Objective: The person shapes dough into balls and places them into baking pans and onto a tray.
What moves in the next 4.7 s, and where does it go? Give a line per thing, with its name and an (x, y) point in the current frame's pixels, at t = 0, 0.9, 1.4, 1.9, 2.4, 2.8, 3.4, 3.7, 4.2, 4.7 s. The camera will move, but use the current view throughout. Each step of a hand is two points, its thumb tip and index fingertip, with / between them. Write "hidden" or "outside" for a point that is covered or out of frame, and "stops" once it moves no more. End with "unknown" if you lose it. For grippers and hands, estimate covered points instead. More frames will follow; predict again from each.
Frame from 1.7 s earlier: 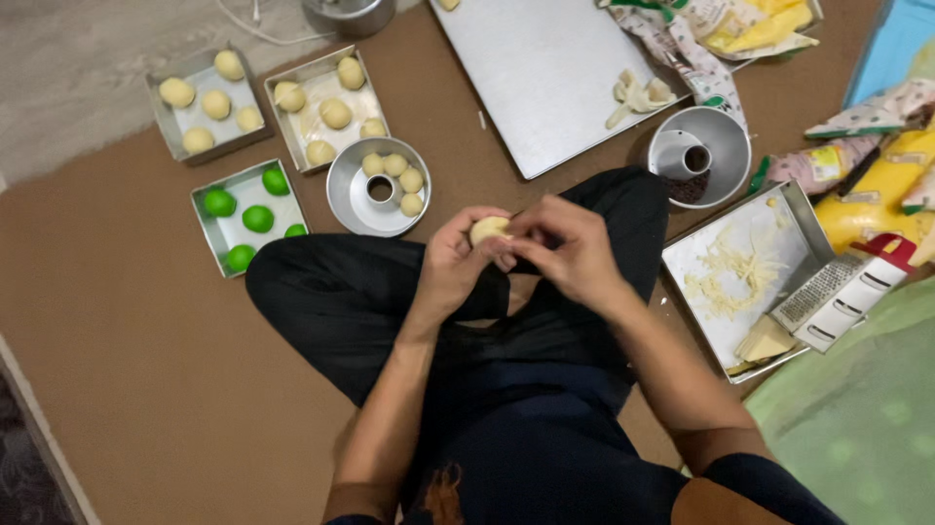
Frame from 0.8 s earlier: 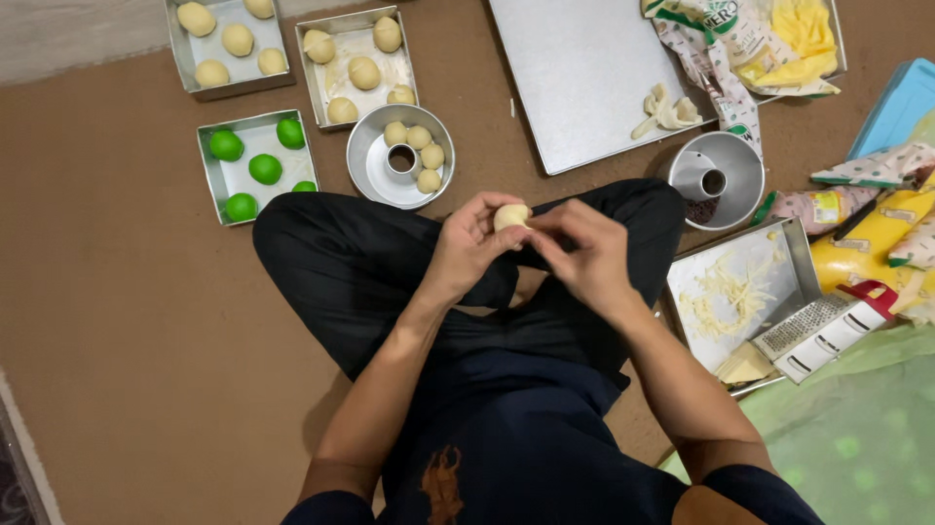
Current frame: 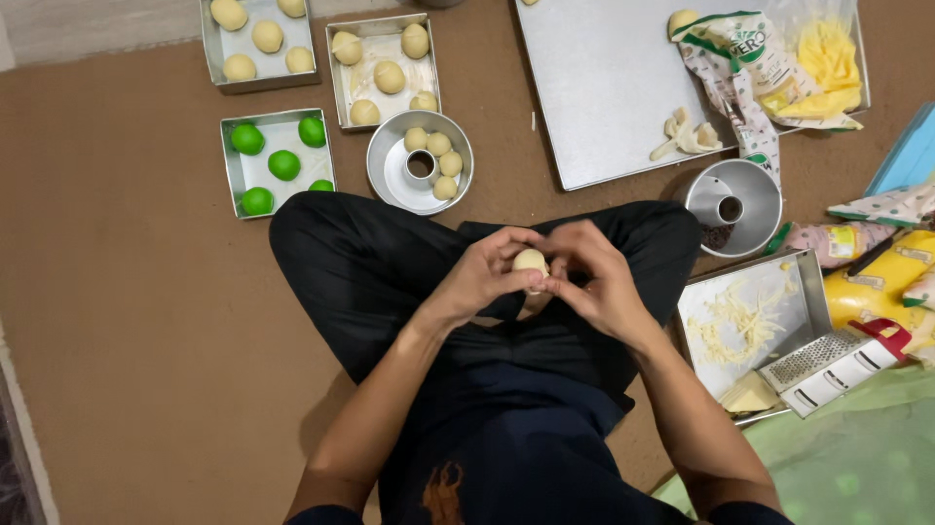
pale dough ball: (530, 265) (532, 243) (518, 252) (519, 257) (505, 259) (434, 206) (393, 145) (397, 169) stops
pale dough ball: outside outside outside outside outside outside outside outside (558, 9) (566, 34)
pale dough ball: hidden hidden hidden hidden hidden hidden outside outside outside (657, 14)
left hand: (543, 285)/(543, 250) (539, 276)/(538, 235) (526, 267)/(530, 233) (535, 273)/(539, 240) (518, 269)/(521, 238) (457, 223)/(445, 197) (398, 169)/(411, 132) (499, 112)/(495, 81) (551, 4)/outside (603, 55)/(575, 48)
right hand: (535, 287)/(540, 252) (545, 250)/(549, 242) (532, 277)/(530, 249) (534, 267)/(530, 258) (520, 290)/(525, 262) (520, 258)/(520, 227) (587, 224)/(590, 200) (621, 43)/(642, 3) outside (586, 64)/(605, 49)

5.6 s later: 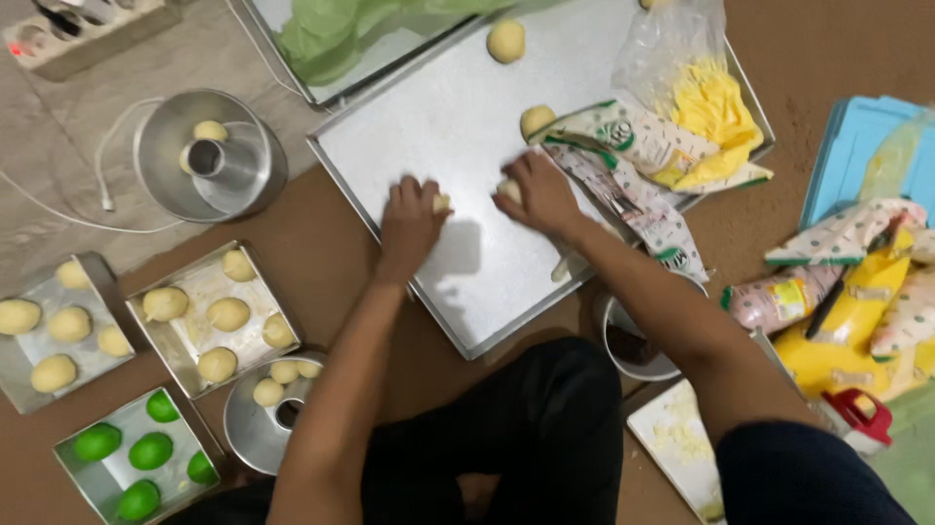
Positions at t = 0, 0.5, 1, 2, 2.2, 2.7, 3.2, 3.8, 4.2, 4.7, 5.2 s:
pale dough ball: (435, 203) hidden hidden (449, 295) (438, 305) (447, 347) (442, 373) (421, 449) (406, 498) outside (428, 524)
pale dough ball: (510, 191) hidden hidden (495, 256) stops
left hand: (455, 217)/(437, 193) (478, 170)/(461, 170) (489, 188)/(473, 194) (443, 304)/(450, 289) (438, 318)/(442, 297) (436, 343)/(452, 331) (455, 416)/(465, 360) (434, 520)/(440, 463) outside/(415, 518) outside outside
right hand: (487, 202)/(497, 174) (490, 176)/(504, 168) (477, 210)/(482, 200) (457, 325)/(455, 303) (459, 359)/(448, 322) (471, 397)/(461, 376) (471, 463)/(465, 434) outside outside outside outside

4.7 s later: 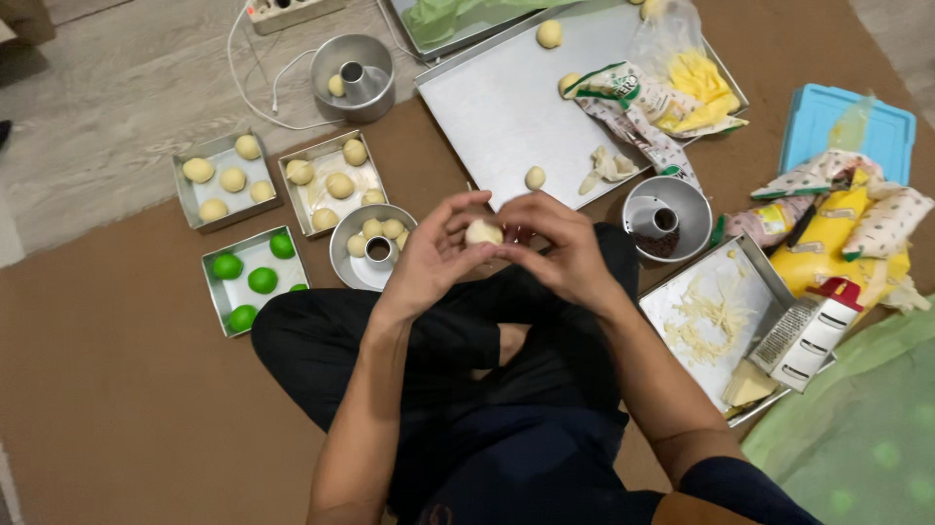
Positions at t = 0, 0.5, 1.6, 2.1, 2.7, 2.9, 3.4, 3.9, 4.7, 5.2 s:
pale dough ball: (484, 235) (498, 230) (479, 245) (480, 244) (477, 251) (485, 247) (476, 252) (481, 255) (477, 267) (454, 280)
left hand: (498, 259)/(488, 198) (504, 251)/(501, 197) (491, 266)/(484, 223) (501, 271)/(497, 228) (492, 273)/(485, 233) (501, 281)/(493, 231) (489, 269)/(487, 233) (489, 273)/(488, 237) (493, 287)/(493, 254) (466, 293)/(464, 264)
right hand: (490, 255)/(495, 238) (506, 257)/(518, 243) (505, 261)/(498, 253) (499, 259)/(496, 250) (496, 262)/(488, 254) (501, 255)/(501, 247) (497, 267)/(490, 257) (503, 267)/(498, 236) (493, 278)/(487, 273) (490, 285)/(479, 262)

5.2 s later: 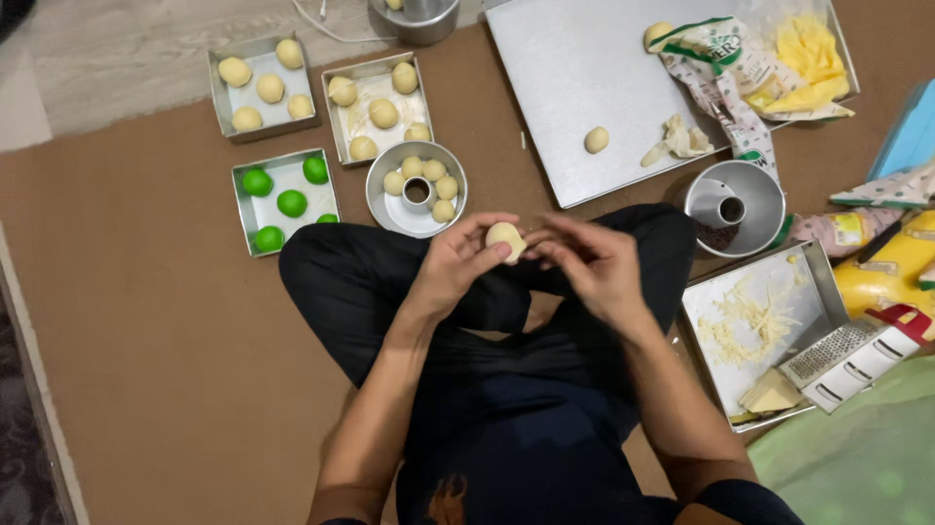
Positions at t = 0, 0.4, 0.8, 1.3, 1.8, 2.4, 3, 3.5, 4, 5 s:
pale dough ball: (504, 241) (469, 260) (444, 242) (414, 222) (389, 205) stops
pale dough ball: (596, 140) (596, 140) (596, 140) (603, 132) (526, 212) (496, 256) (504, 267) (501, 246) (508, 266) (498, 262)
left hand: (513, 257)/(514, 224) (472, 273)/(468, 247) (389, 200)/(389, 197) (400, 204)/(382, 178) (537, 216)/(529, 202) (514, 263)/(513, 239) (511, 276)/(532, 266) (515, 266)/(516, 225) (518, 272)/(525, 237) (512, 276)/(519, 249)
right hand: (544, 254)/(537, 227) (499, 271)/(486, 254) (528, 255)/(526, 224) (585, 142)/(611, 110) (527, 241)/(520, 187) (504, 272)/(500, 261) (509, 275)/(508, 268) (511, 273)/(511, 247) (516, 270)/(513, 270) (506, 265)/(500, 262)

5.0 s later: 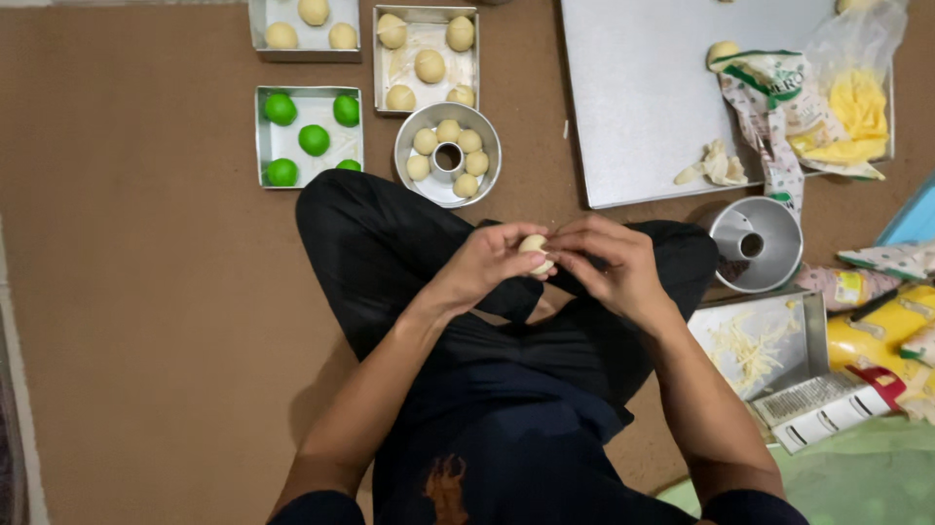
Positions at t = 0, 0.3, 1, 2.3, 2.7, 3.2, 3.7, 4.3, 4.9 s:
pale dough ball: (535, 254) (450, 210) (447, 195) (444, 206) (448, 190) stops
pale dough ball: (722, 55) (722, 55) (722, 55) hidden (654, 91) (657, 87) (661, 83) hidden hidden
left hand: (547, 271)/(555, 244) (469, 224)/(452, 202) (442, 192)/(437, 190) (451, 212)/(428, 210) (444, 184)/(436, 161) (408, 151)/(397, 124) (401, 127)/(394, 110) (480, 139)/(478, 121) (510, 168)/(510, 141)
right hand: (548, 258)/(543, 254) (526, 234)/(531, 218) (480, 177)/(489, 165) (734, 54)/(758, 39) (627, 95)/(654, 62) (629, 102)/(635, 79) (649, 80)/(660, 69) (640, 85)/(630, 72) (633, 87)/(642, 74)

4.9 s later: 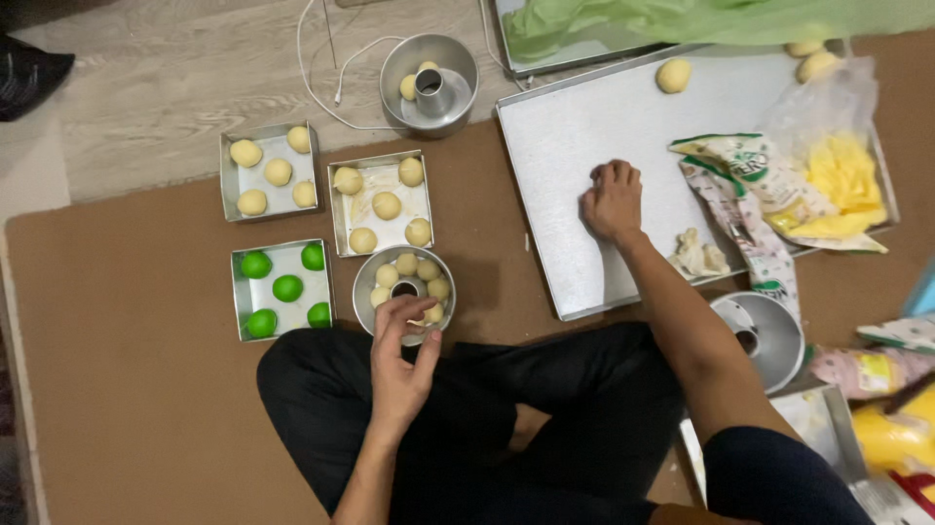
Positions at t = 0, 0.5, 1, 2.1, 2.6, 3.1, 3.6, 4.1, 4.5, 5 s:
pale dough ball: hidden (530, 370) (503, 459) (482, 461) (481, 479) (471, 448) (480, 478) (471, 493) (480, 479) (478, 489)
left hand: (439, 336)/(436, 310) (520, 360)/(515, 335) (492, 414)/(503, 386) (469, 400)/(478, 388) (482, 428)/(490, 405) (477, 415)/(478, 382) (477, 440)/(489, 407) (477, 442)/(485, 414) (486, 447)/(496, 407) (481, 441)/(493, 413)
right hand: (585, 194)/(593, 180) (513, 382)/(521, 346) (504, 433)/(500, 423) (482, 454)/(483, 427) (491, 455)/(484, 443) (478, 449)/(479, 424) (493, 447)/(485, 434) (478, 468)/(474, 454) (489, 453)/(490, 444) (493, 469)/(486, 456)

